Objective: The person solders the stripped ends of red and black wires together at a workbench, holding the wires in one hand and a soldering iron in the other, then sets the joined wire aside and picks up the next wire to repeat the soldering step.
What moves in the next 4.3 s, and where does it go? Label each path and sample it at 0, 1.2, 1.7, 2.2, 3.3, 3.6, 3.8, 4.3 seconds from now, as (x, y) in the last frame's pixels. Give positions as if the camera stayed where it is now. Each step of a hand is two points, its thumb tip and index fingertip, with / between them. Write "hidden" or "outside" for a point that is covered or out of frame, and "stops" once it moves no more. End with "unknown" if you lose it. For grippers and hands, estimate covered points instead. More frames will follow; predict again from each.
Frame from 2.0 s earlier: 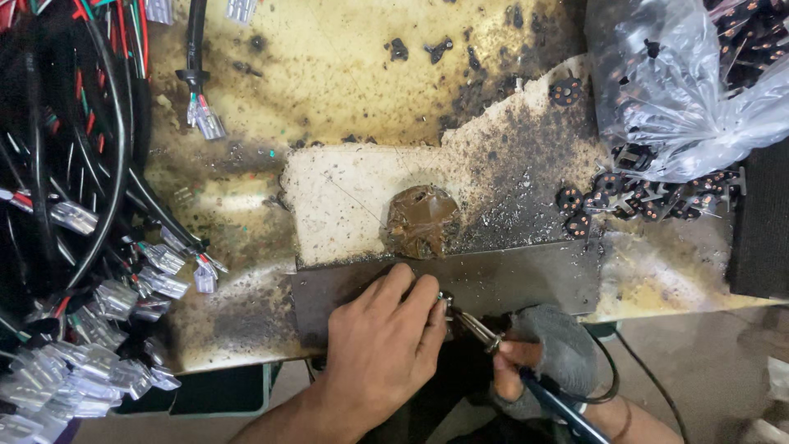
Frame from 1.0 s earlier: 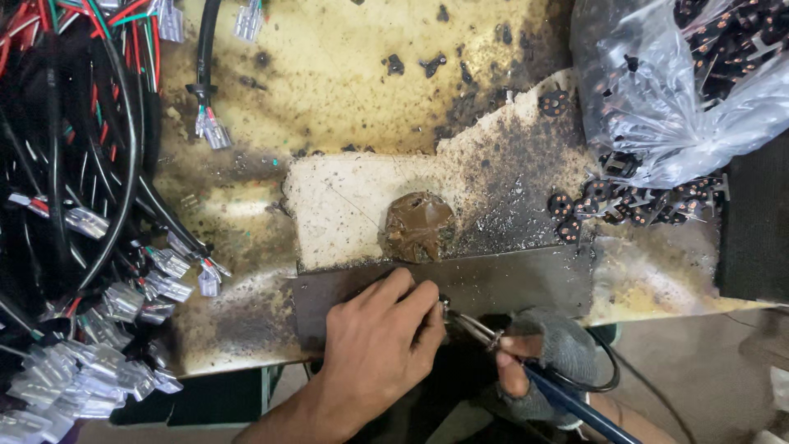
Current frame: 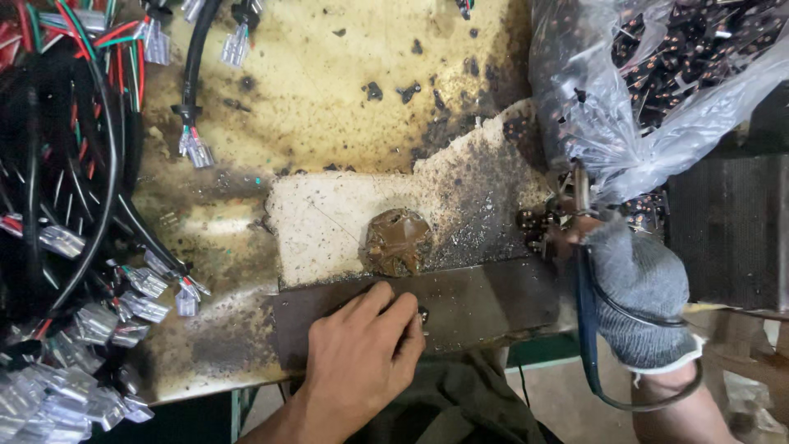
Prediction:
blue-handled soldering iron: (586, 277) (527, 363) (578, 292) (518, 323) (513, 322) (502, 321) (529, 323) (527, 325)
black cable with clear connectors: (116, 173) (116, 173) (116, 173) (116, 173) (116, 173) (80, 134) (305, 285) (429, 340)
small black contact disc: (422, 316) (421, 317) (440, 305) (451, 305) outside stops
small black contact disc: hidden hidden (522, 264) (475, 296) (463, 289) (446, 294) stops
left hand: (418, 323)/(404, 322) (419, 327)/(405, 324) (436, 315)/(424, 314) (449, 312)/(437, 313) (234, 187)/(188, 129) (86, 203)/(62, 215) (298, 307)/(287, 296) (432, 371)/(411, 358)
right hand: (600, 243)/(575, 241) (515, 308)/(507, 292) (527, 271)/(574, 243) (470, 310)/(513, 285) (463, 304)/(508, 286) (460, 303)/(503, 288) (491, 305)/(516, 289) (475, 313)/(524, 283)

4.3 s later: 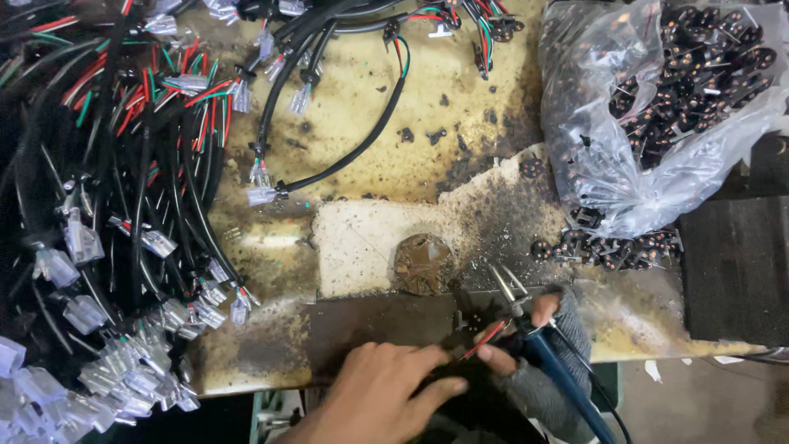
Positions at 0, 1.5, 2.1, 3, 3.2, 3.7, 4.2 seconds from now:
blue-handled soldering iron: (545, 355) (524, 354) (537, 359) (498, 365) (517, 376) (515, 407) (523, 417)
black cable with clear connectors: (449, 359) (439, 348) (430, 351) (407, 329) (425, 346) (433, 348) (432, 346)
small black contact disc: (470, 323) (465, 328) (466, 324) (451, 331) (460, 338) (456, 338) (453, 335)
left hand: (451, 387)/(432, 375) (445, 352)/(440, 338) (452, 349)/(445, 333) (434, 326)/(421, 324) (453, 346)/(443, 336) stops
right hand: (495, 341)/(541, 314) (479, 332)/(521, 319) (480, 344)/(527, 324) (463, 353)/(499, 325) (480, 377)/(521, 334) (489, 400)/(499, 385) (500, 393)/(504, 401)

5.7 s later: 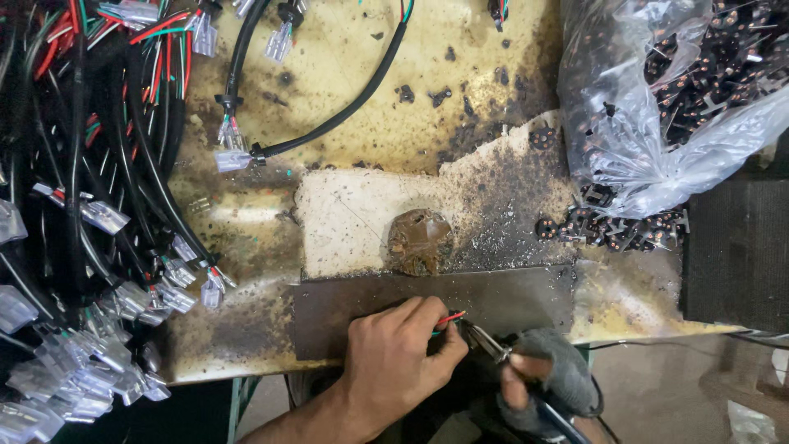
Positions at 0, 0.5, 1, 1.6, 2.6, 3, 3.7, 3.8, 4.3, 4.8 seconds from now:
blue-handled soldering iron: (538, 395) (539, 389) (510, 373) (511, 371) (524, 353) (520, 353) (486, 357) (488, 358) (498, 361) (506, 403)
black cable with clear connectors: (435, 326) (437, 327) (440, 326) (440, 325) (457, 328) (392, 303) (433, 320) (440, 324) (436, 324) (432, 323)
small black contact disc: (455, 318) (455, 317) (457, 318) (458, 314) (463, 313) (423, 295) (436, 315) (443, 314) stops
left hand: (455, 326)/(436, 327) (457, 326)/(439, 327) (458, 327)/(438, 329) (459, 326)/(438, 327) (457, 330)/(451, 322) (409, 286)/(400, 293) (443, 327)/(432, 336) (448, 331)/(441, 330) (443, 334)/(430, 332) (443, 330)/(426, 331)
right hand: (514, 368)/(526, 355) (513, 365)/(523, 350) (483, 366)/(501, 357) (482, 367)/(503, 355) (473, 322)/(513, 314) (466, 321)/(508, 312) (492, 317)/(482, 325) (466, 327)/(475, 322) (495, 316)/(484, 323) (485, 387)/(494, 382)

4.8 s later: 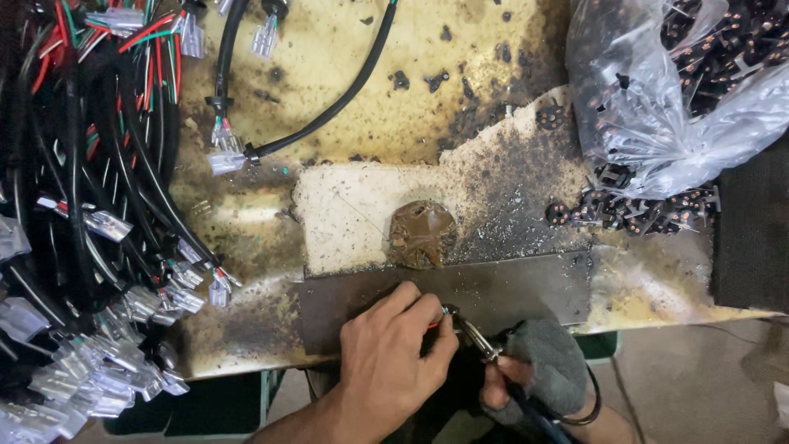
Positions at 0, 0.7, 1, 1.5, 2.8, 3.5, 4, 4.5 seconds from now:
blue-handled soldering iron: (520, 395) (531, 388) (531, 389) (553, 379) (555, 383) (617, 278) (565, 328) (543, 358)
right hand: (499, 378)/(508, 373) (509, 365)/(518, 359) (512, 356)/(515, 360) (522, 355)/(529, 343) (519, 359)/(529, 348) (632, 230)/(608, 234) (568, 290)/(553, 288) (543, 314)/(536, 294)

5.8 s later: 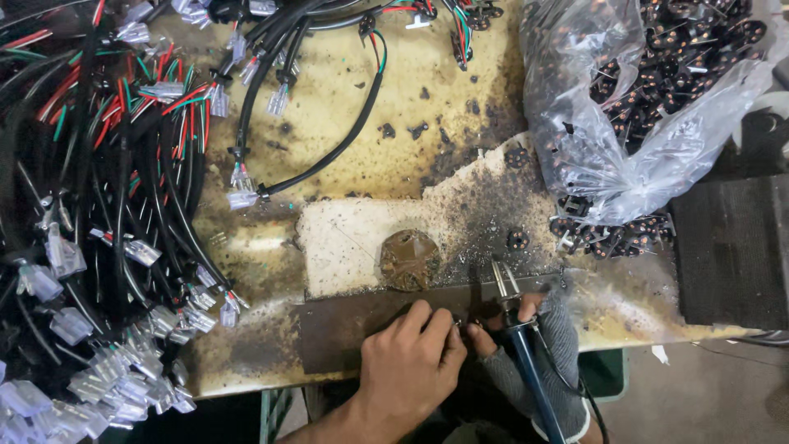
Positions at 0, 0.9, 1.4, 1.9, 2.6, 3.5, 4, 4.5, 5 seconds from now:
blue-handled soldering iron: (524, 355) (520, 343) (543, 347) (532, 347) (526, 348) (522, 351) (487, 362) (527, 384) (526, 402)
black cable with clear connectors: (176, 210) (242, 244) (287, 267) (429, 360) (411, 341) (366, 313) (389, 339) (412, 345) (420, 349)
small black contact disc: (457, 326) (454, 86) stops
small black contact disc: (483, 313) (477, 309) (459, 315) (459, 315) (459, 315) (458, 313) (444, 328) (427, 328) (420, 330)
left hand: (454, 333)/(440, 335) (309, 231)/(265, 166) (301, 300)/(290, 264) (436, 374)/(428, 368) (440, 334)/(432, 329) (382, 299)/(372, 304) (416, 325)/(403, 332) (427, 340)/(418, 336) (428, 343)/(415, 343)
right hand: (476, 327)/(518, 311) (470, 320)/(519, 305) (506, 322)/(522, 302) (479, 330)/(519, 316) (472, 333)/(516, 313) (471, 336)/(507, 314) (484, 328)/(492, 315) (504, 358)/(516, 347) (495, 377)/(496, 388)

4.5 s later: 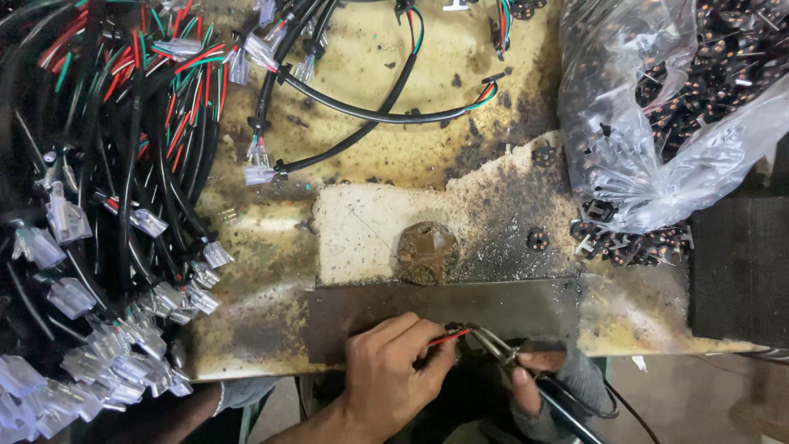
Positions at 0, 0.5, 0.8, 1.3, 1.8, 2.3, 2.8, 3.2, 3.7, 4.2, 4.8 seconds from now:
blue-handled soldering iron: (546, 392) (536, 409) (525, 409) (536, 403) (531, 406) (542, 404) (522, 409) (528, 405) (534, 406) (546, 402) (511, 390)
right hand: (522, 364)/(535, 354) (504, 381)/(505, 392) (499, 378)/(503, 389) (506, 377)/(509, 385) (506, 381)/(513, 396) (522, 385)/(529, 382) (494, 392)/(510, 379) (508, 373)/(515, 370) (504, 378)/(517, 368) (512, 380)/(525, 362) (478, 379)/(497, 365)

